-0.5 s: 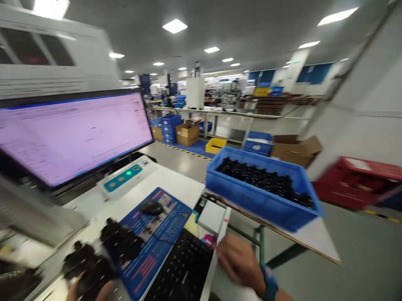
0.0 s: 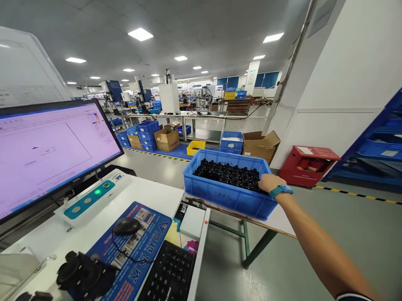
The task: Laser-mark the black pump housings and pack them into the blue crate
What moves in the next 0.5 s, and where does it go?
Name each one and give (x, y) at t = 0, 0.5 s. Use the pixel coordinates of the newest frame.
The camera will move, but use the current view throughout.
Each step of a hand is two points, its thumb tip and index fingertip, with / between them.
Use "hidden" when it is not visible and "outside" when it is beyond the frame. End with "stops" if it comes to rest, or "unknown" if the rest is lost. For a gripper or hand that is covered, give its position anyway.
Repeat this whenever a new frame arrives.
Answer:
right hand: (263, 181)/(264, 182) (165, 232)/(171, 229)

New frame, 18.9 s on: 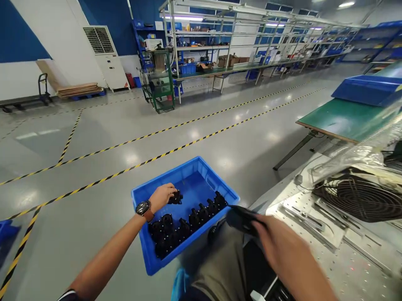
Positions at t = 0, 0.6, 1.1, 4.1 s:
black pump housing: (175, 197) (175, 212) (175, 217) hidden
left hand: (173, 193)/(179, 195) (175, 212)/(181, 210) (175, 215)/(180, 217) (189, 186)/(194, 189)

